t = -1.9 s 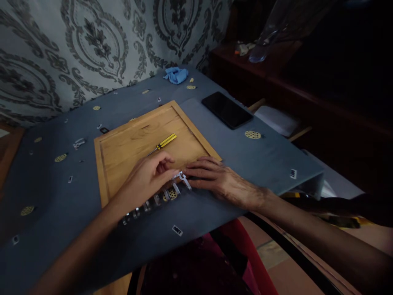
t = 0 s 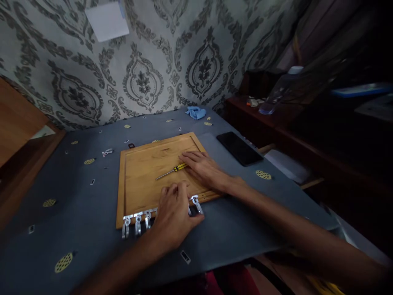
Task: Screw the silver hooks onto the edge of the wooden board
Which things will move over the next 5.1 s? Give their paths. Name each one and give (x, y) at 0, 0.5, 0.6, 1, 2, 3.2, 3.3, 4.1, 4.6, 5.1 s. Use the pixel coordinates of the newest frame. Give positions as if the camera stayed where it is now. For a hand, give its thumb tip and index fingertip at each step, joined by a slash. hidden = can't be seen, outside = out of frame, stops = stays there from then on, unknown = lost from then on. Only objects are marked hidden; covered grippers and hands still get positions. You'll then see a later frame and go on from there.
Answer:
yellow and black screwdriver: (176, 169) (206, 159) (218, 167) (210, 183) (205, 185) (198, 182) (197, 180) (202, 181) (201, 183) (193, 184)
right hand: (188, 166)/(178, 161) (220, 146)/(215, 149) (234, 150)/(225, 156) (220, 170)/(215, 173) (212, 178)/(209, 178) (195, 184)/(200, 176) (199, 177)/(194, 168) (199, 175)/(207, 174) (194, 187)/(204, 180) (188, 187)/(199, 179)

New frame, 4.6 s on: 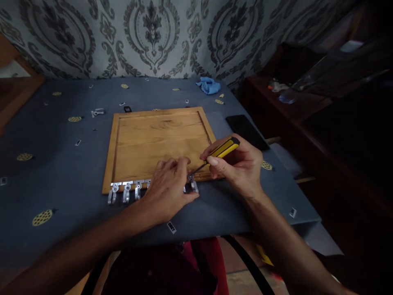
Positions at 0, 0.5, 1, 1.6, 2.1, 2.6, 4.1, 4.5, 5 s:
yellow and black screwdriver: (212, 158) (205, 158) (206, 158) (210, 158) (203, 159) (207, 160) (210, 165) (208, 164) (207, 164)
right hand: (202, 161)/(213, 157) (196, 160)/(208, 154) (198, 155)/(215, 150) (206, 154)/(220, 151) (197, 162)/(205, 154) (203, 159)/(208, 155) (207, 167)/(211, 162) (209, 166)/(207, 161) (202, 169)/(215, 161)

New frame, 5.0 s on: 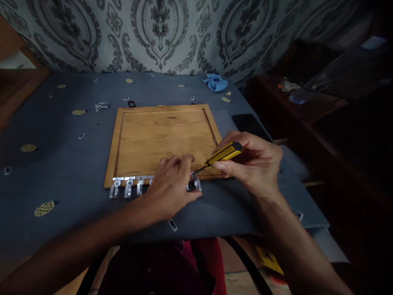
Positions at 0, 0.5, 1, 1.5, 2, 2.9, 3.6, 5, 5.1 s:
right hand: (208, 166)/(223, 159) (209, 159)/(226, 156) (207, 163)/(216, 160) (208, 164)/(211, 159) (210, 155)/(206, 148) (208, 155)/(218, 155) (202, 155)/(213, 152) (200, 166)/(208, 161) (196, 164)/(208, 161)

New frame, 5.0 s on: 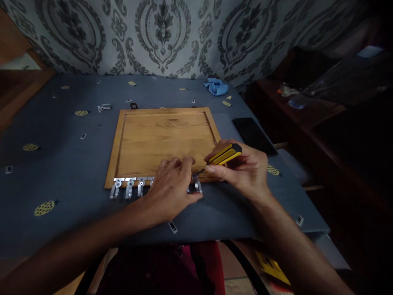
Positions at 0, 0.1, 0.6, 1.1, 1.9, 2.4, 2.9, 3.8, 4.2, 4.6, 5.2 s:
yellow and black screwdriver: (214, 162) (214, 160) (220, 157) (216, 161) (224, 155) (216, 157) (215, 161) (234, 152) (218, 157) (215, 161) (212, 159)
right hand: (201, 168)/(209, 163) (197, 166)/(209, 163) (207, 153)/(218, 156) (200, 163)/(210, 160) (217, 153)/(221, 156) (203, 157)/(212, 156) (202, 167)/(206, 162) (222, 147)/(223, 155) (201, 156)/(208, 159) (198, 166)/(206, 166) (194, 168)/(203, 166)

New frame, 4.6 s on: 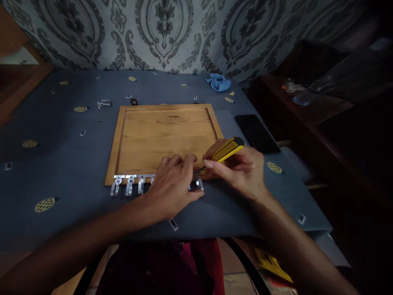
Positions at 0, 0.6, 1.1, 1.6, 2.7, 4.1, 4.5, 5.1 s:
yellow and black screwdriver: (217, 158) (215, 156) (216, 152) (226, 155) (218, 161) (224, 153) (220, 155) (221, 160)
right hand: (199, 163)/(208, 164) (196, 165)/(205, 163) (202, 154)/(209, 154) (215, 148)/(218, 154) (211, 167)/(212, 173) (221, 145)/(215, 154) (215, 150)/(211, 158) (218, 150)/(216, 140)

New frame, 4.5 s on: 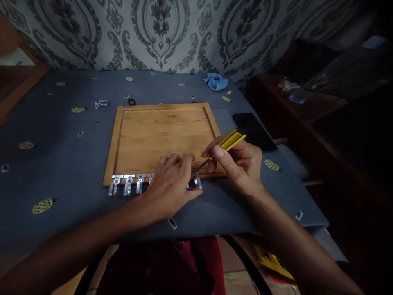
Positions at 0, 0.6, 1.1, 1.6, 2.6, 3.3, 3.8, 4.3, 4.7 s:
yellow and black screwdriver: (217, 152) (219, 159) (218, 161) (221, 160) (223, 162) (221, 163) (225, 141) (201, 140) (196, 140)
right hand: (212, 148)/(208, 156) (215, 148)/(213, 137) (231, 116)/(239, 161) (240, 117)/(247, 159) (242, 121)/(244, 167) (239, 119)/(235, 167) (274, 106)/(262, 128) (219, 127)/(216, 126) (205, 138)/(202, 135)

